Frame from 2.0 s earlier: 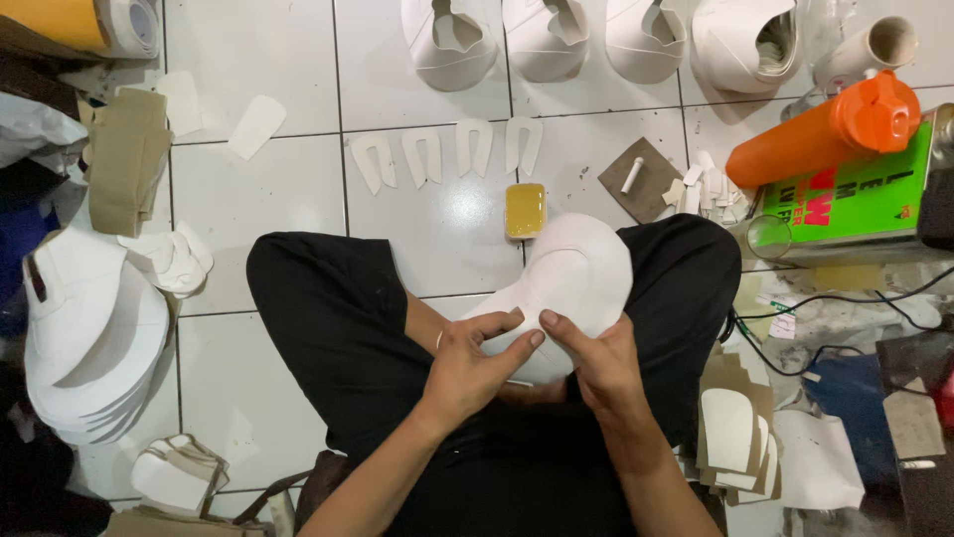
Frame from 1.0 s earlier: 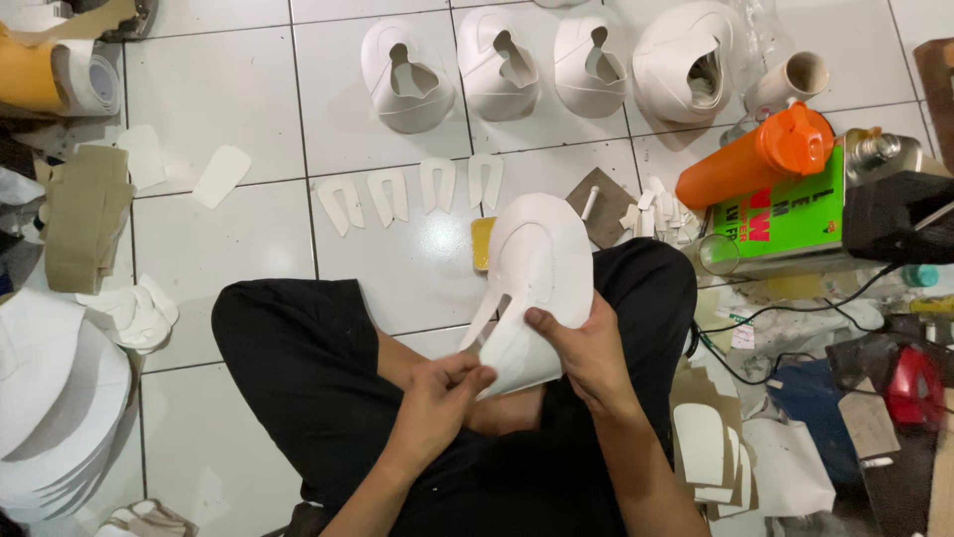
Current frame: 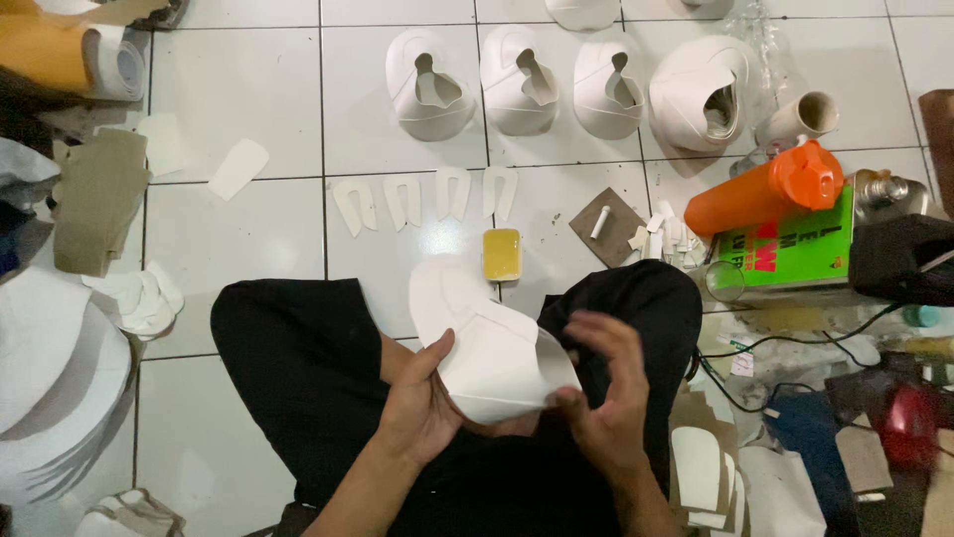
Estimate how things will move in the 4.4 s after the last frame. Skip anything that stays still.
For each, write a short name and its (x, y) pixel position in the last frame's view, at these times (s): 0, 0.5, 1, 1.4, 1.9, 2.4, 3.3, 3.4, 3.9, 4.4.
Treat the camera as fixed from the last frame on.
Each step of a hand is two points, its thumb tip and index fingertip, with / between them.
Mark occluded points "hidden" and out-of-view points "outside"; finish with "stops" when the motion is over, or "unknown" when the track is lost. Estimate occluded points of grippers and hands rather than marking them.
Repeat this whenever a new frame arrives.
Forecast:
white shoe upper: (489, 351) (590, 279) (697, 79) (698, 93) stops
white shoe upper: (429, 84) (429, 84) (429, 84) (429, 84) (353, 90) (297, 416) (298, 484) stops
white U-shaped eyelet piece: (355, 201) (355, 201) (355, 201) (355, 201) (355, 201) (358, 207) (418, 370) (425, 387) (411, 386) (425, 385)
left hand: (450, 343)/(472, 328) (402, 341)/(404, 332) (268, 341)/(305, 360) (272, 341)/(310, 349) (180, 351)/(216, 334) (355, 197)/(352, 178) (440, 384)/(436, 388) (433, 397)/(430, 401) (415, 394)/(412, 401) (434, 397)/(436, 403)
right hand: (566, 402)/(570, 340) (629, 242)/(629, 241) (693, 103)/(698, 112) (574, 78)/(592, 61) (370, 138)/(362, 135) (328, 503)/(297, 490) (454, 404)/(465, 356) (466, 420)/(472, 401) (620, 370)/(610, 382) (558, 427)/(535, 385)

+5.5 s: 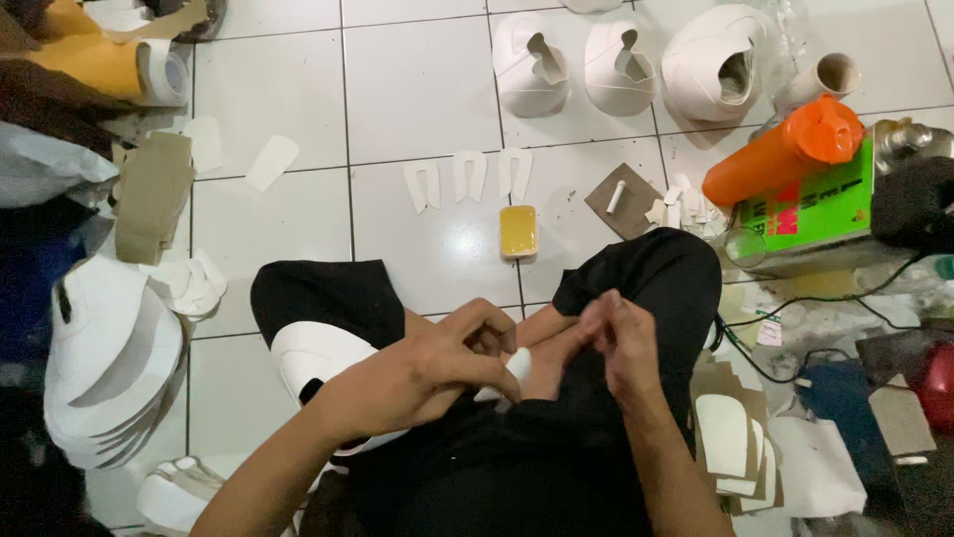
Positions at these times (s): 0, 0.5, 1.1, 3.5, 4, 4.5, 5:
white shoe upper: (331, 373) (331, 373) (331, 373) (381, 374) (399, 343) (467, 296) (479, 314)
white U-shaped eyelet piece: (511, 370) (578, 356) (586, 321) hidden hidden (587, 424) (524, 396)
left hand: (463, 376)/(517, 409) (577, 359)/(609, 385) (518, 389)/(535, 361) (355, 344)/(375, 359) (378, 324)/(398, 343) (479, 286)/(479, 314) (519, 315)/(464, 344)
right hand: (615, 310)/(586, 337) (596, 367)/(589, 360) (598, 332)/(592, 321) outside unknown

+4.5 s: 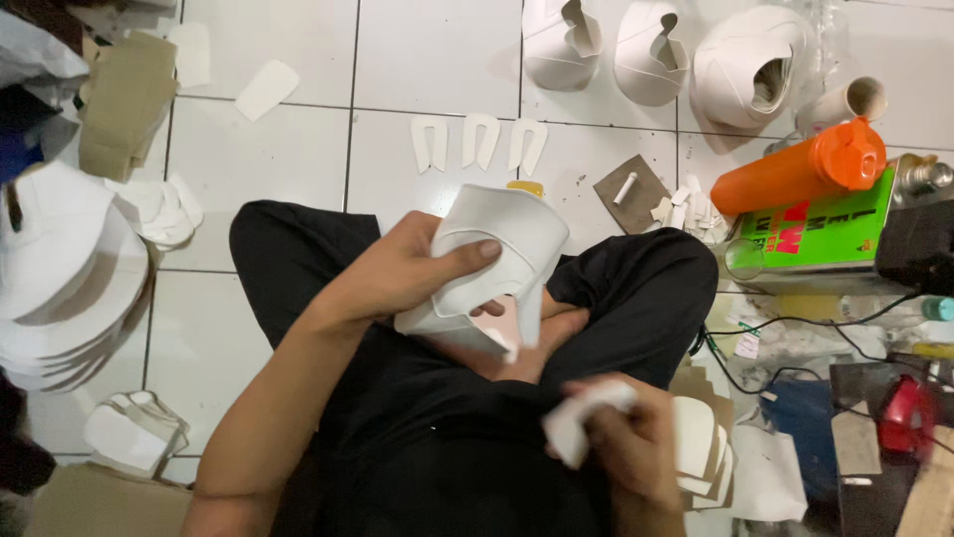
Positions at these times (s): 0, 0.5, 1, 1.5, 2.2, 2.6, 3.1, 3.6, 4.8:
white shoe upper: (489, 268) (507, 293) (523, 289) (525, 289) (513, 294) (520, 298) (482, 397) (490, 346) (518, 311)
white U-shaped eyelet piece: (581, 413) (525, 380) (528, 381) (528, 377) (526, 375) (531, 365) (545, 388) (565, 336) (554, 367)
left hand: (497, 259)/(490, 288) (538, 296)/(474, 318) (549, 300)/(492, 329) (546, 300)/(481, 327) (531, 362)/(512, 338) (511, 367)/(530, 343) (470, 392)/(493, 368) (488, 350)/(497, 344) (513, 379)/(512, 353)
right hand: (586, 420)/(572, 412) (526, 375)/(516, 371) (529, 378)/(522, 381) (530, 376)/(524, 377) (522, 373)/(517, 373) (508, 381)/(522, 372) (539, 407)/(546, 394) (523, 386)/(537, 364) (523, 383)/(545, 383)

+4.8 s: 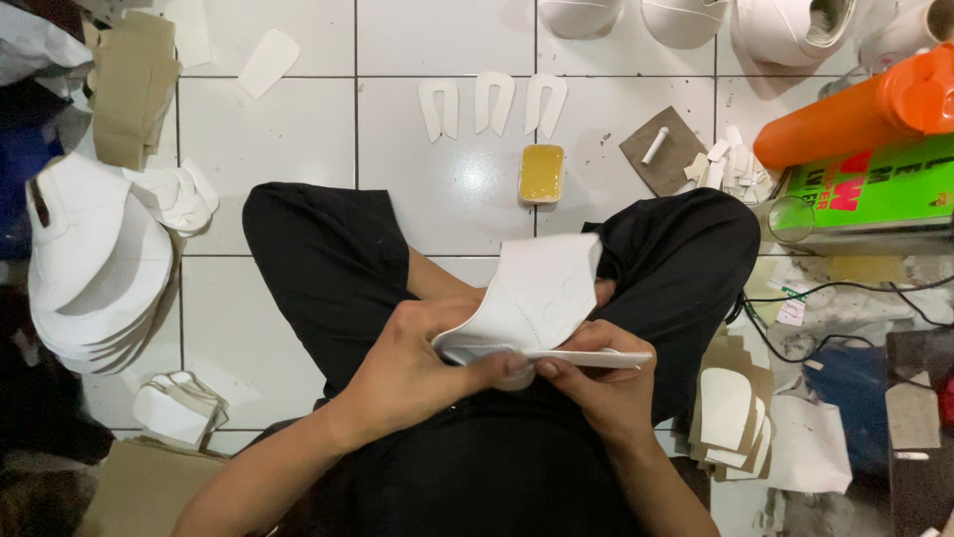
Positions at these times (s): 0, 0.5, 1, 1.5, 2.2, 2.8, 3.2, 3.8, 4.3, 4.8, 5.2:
white shoe upper: (529, 306) (513, 310) (506, 330) (504, 339) (507, 339) (510, 330) (503, 338) (479, 292) (491, 281) (481, 278) (491, 284)
white U-shaped eyelet piece: (574, 358) (559, 362) (541, 365) (534, 361) (540, 355) (542, 334) (544, 324) (551, 323) (544, 318) (527, 318) (536, 362)
left hand: (526, 377)/(526, 347) (517, 375)/(510, 353) (503, 387)/(487, 367) (501, 400)/(487, 381) (507, 387)/(495, 359) (511, 366)/(506, 345) (533, 365)/(532, 333) (495, 329)/(502, 305) (505, 322)/(509, 303) (505, 319)/(473, 360) (522, 314)/(495, 286)
right hand: (543, 371)/(565, 370) (524, 383)/(536, 377) (532, 387)/(549, 377) (542, 379)/(577, 386) (572, 348)/(565, 352) (525, 372)/(534, 335) (527, 370)/(527, 348) (533, 351)/(542, 309) (566, 326)/(552, 319) (536, 360)/(528, 327) (531, 331)/(535, 325)

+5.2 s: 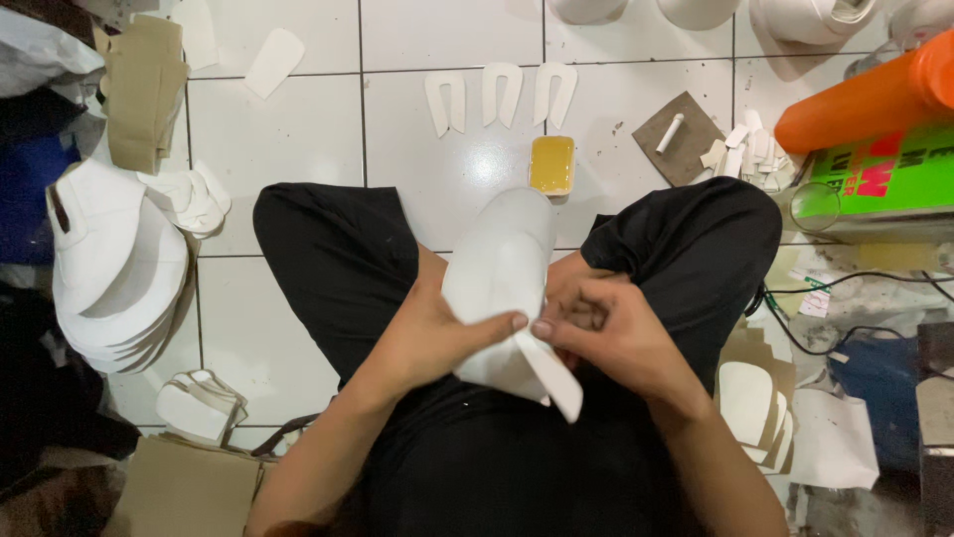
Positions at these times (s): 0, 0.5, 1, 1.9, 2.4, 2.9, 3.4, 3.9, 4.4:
white shoe upper: (499, 286) (496, 286) (501, 277) (485, 271) (459, 255) (455, 252) (445, 250) (465, 260) (466, 261)
white U-shaped eyelet piece: (546, 365) (542, 325) (543, 328) (538, 309) (538, 290) (540, 296) (517, 299) stops
left hand: (530, 317)/(504, 288) (530, 294)/(497, 274) (526, 305)/(500, 285) (521, 292)/(465, 259) (523, 299)/(492, 301) (514, 304)/(475, 299) (496, 306)/(453, 268) (512, 302)/(478, 278) (509, 297)/(481, 279)
right hand: (540, 334)/(545, 327) (534, 302)/(541, 293) (536, 307)/(544, 297) (543, 326)/(537, 284) (526, 326)/(560, 274) (540, 336)/(565, 296) (622, 315)/(624, 278) (551, 327)/(557, 308) (550, 332)/(554, 312)

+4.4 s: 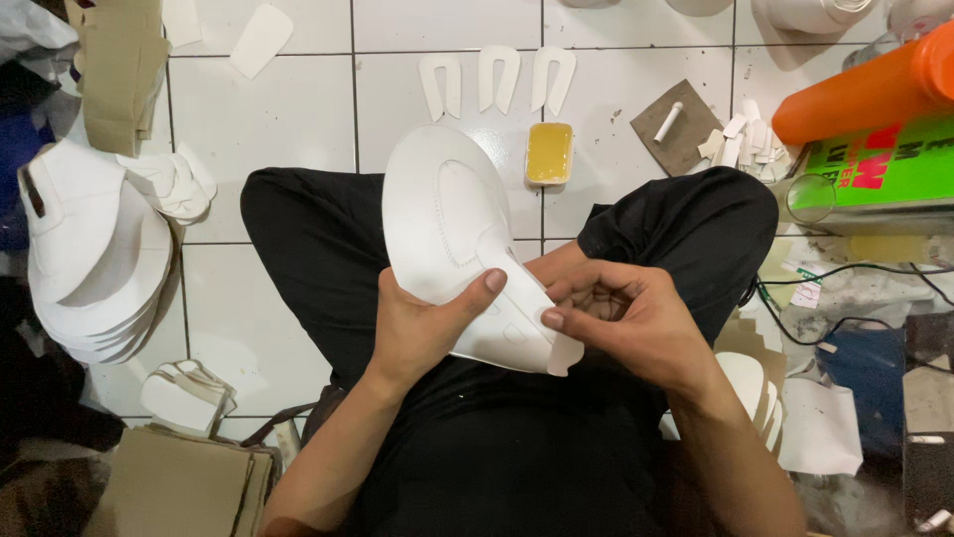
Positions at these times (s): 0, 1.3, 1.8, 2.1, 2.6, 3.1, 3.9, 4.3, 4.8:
white shoe upper: (462, 251) (479, 272) (520, 314) (495, 264) (506, 264) (500, 270) (529, 304) (526, 312) (613, 285)
white U-shaped eyelet piece: (519, 286) (555, 296) (558, 337) (519, 265) (511, 287) (505, 292) (500, 299) (498, 312) (609, 288)
left hand: (507, 288)/(478, 270) (427, 266)/(520, 271) (520, 322)/(528, 298) (484, 313)/(510, 273) (508, 334)/(511, 288) (492, 323)/(491, 275) (515, 296)/(512, 302) (503, 305)/(505, 323) (436, 258)/(491, 258)
right hand: (548, 324)/(552, 303) (525, 333)/(552, 319) (556, 352)/(566, 344) (602, 315)/(603, 224) (516, 315)/(528, 290) (533, 332)/(525, 293) (506, 355)/(528, 318) (539, 341)/(553, 294) (608, 348)/(598, 286)

